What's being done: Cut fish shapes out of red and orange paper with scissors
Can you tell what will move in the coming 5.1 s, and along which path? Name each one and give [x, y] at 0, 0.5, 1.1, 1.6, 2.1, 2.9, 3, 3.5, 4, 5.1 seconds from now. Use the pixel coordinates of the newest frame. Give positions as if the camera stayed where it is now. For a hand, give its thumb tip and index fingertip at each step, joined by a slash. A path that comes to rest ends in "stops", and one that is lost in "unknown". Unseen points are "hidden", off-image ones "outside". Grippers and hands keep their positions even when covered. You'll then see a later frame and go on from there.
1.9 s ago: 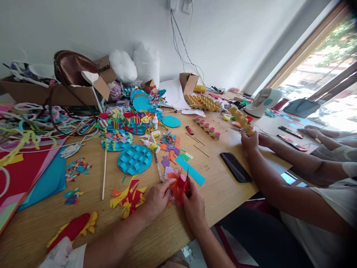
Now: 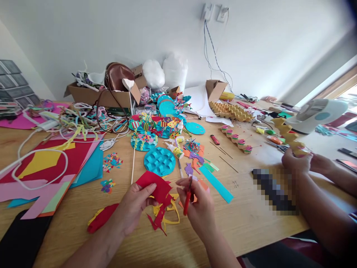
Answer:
red-handled scissors: [188, 196] [178, 175] [168, 198] [164, 202] [164, 201] [164, 201] [164, 201] [165, 203] stops
small red paper piece: [155, 185] [150, 174] [134, 164] [135, 164] [137, 164] [138, 166] [138, 166] [139, 167] [140, 169] [142, 173]
left hand: [160, 185]/[161, 184] [159, 178]/[159, 180] [150, 170]/[148, 175] [152, 169]/[153, 175] [152, 169]/[153, 174] [154, 171]/[154, 175] [154, 171]/[154, 175] [153, 173]/[153, 176] [155, 175]/[153, 177] [154, 179]/[157, 180]
right hand: [180, 190]/[177, 191] [160, 178]/[168, 177] [156, 189]/[161, 200] [150, 192]/[158, 208] [152, 190]/[158, 207] [153, 188]/[160, 207] [153, 189]/[161, 207] [153, 194]/[159, 213] stops

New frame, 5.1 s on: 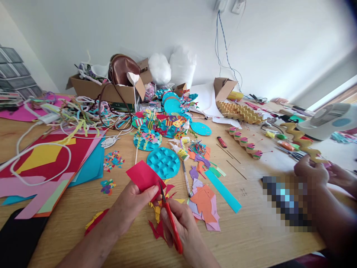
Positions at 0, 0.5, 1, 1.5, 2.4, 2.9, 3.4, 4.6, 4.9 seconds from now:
small red paper piece: [145, 177] [145, 178] [146, 179] [146, 179] [147, 181] [151, 184] [154, 185] [150, 186] [151, 186]
left hand: [159, 185]/[161, 186] [156, 185]/[158, 188] [158, 186]/[158, 192] [157, 187]/[157, 193] [157, 181]/[158, 183] [161, 184]/[161, 189] [164, 186]/[163, 195] [160, 183]/[160, 186] [162, 184]/[161, 189]
right hand: [158, 205]/[164, 224] [158, 208]/[169, 227] [159, 207]/[164, 226] [160, 208]/[168, 227] [159, 210]/[166, 229] [163, 204]/[164, 226] [167, 203]/[164, 225] [164, 204]/[167, 226] [163, 203]/[167, 223]

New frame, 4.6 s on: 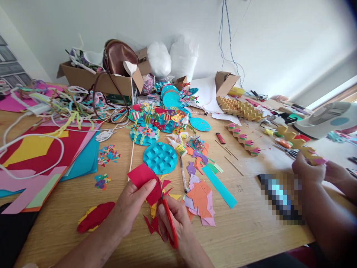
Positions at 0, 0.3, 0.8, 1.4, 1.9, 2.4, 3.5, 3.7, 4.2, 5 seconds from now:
left hand: [156, 179]/[156, 182] [158, 181]/[157, 185] [158, 181]/[157, 186] [156, 180]/[156, 183] [154, 180]/[154, 184] [153, 181]/[152, 185] [153, 182]/[151, 187] [152, 183]/[149, 188] [152, 180]/[151, 186] [154, 182]/[152, 188]
right hand: [160, 201]/[162, 222] [158, 200]/[162, 220] [160, 199]/[159, 220] [160, 202]/[160, 223] [159, 204]/[160, 226] [156, 204]/[161, 225] [156, 206]/[162, 227] [154, 206]/[162, 228] [155, 205]/[161, 226] [157, 204]/[159, 225]

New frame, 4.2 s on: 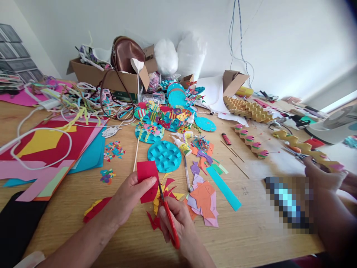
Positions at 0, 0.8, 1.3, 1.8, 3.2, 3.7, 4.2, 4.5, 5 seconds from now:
small red paper piece: [148, 179] [150, 182] [149, 182] [149, 183] [146, 183] [147, 184] [151, 189] stops
left hand: [157, 177]/[156, 183] [159, 179]/[156, 185] [157, 180]/[154, 187] [159, 182]/[156, 188] [156, 180]/[152, 185] [157, 181]/[153, 185] [161, 184]/[160, 187] stops

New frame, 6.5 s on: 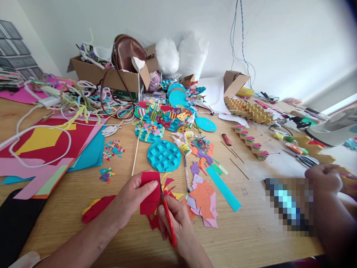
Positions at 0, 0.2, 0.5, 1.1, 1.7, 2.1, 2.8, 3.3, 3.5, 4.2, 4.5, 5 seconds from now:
red-handled scissors: [167, 211] [167, 212] [166, 211] [167, 217] [168, 218] [169, 219] [173, 219] [173, 216] [174, 214] [177, 218] [180, 227] [181, 229]
small red paper piece: [150, 192] [149, 192] [148, 191] [142, 192] [144, 193] [143, 194] [144, 193] [147, 189] [148, 188] [162, 196] [169, 196] [166, 199]
left hand: [162, 182]/[160, 186] [163, 183]/[160, 186] [161, 183]/[157, 187] [157, 187]/[152, 189] [158, 189]/[156, 191] [157, 190]/[157, 192] [157, 193]/[160, 192] [158, 186]/[162, 186] [160, 183]/[163, 183] [167, 182]/[168, 183] [168, 184]/[165, 192] [166, 185]/[165, 194]
right hand: [160, 202]/[161, 221] [160, 202]/[162, 221] [158, 203]/[163, 223] [154, 211]/[166, 228] [154, 211]/[165, 228] [156, 215]/[168, 230] [164, 211]/[177, 224] [164, 209]/[178, 222] [162, 209]/[173, 222] [164, 202]/[161, 221] [169, 201]/[158, 218] [168, 205]/[155, 225]

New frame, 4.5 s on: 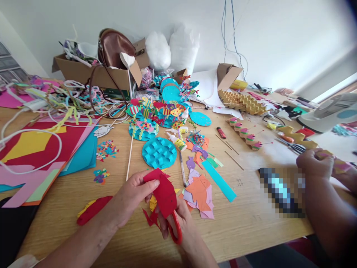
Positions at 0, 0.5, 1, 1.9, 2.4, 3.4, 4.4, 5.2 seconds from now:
small red paper piece: [163, 193] [160, 196] [162, 196] [162, 199] [160, 201] [154, 208] [147, 212] [142, 213]
left hand: [161, 181]/[160, 189] [160, 182]/[159, 191] [161, 182]/[159, 191] [163, 181]/[166, 185] [159, 182]/[163, 185] [160, 188]/[162, 194] [158, 192]/[158, 199] [154, 196]/[155, 202]
right hand: [163, 198]/[154, 214] [162, 201]/[151, 221] [164, 200]/[155, 224] [166, 200]/[153, 219] [166, 201]/[151, 222] [161, 203]/[164, 224] [161, 209]/[164, 227] [160, 212]/[163, 229]

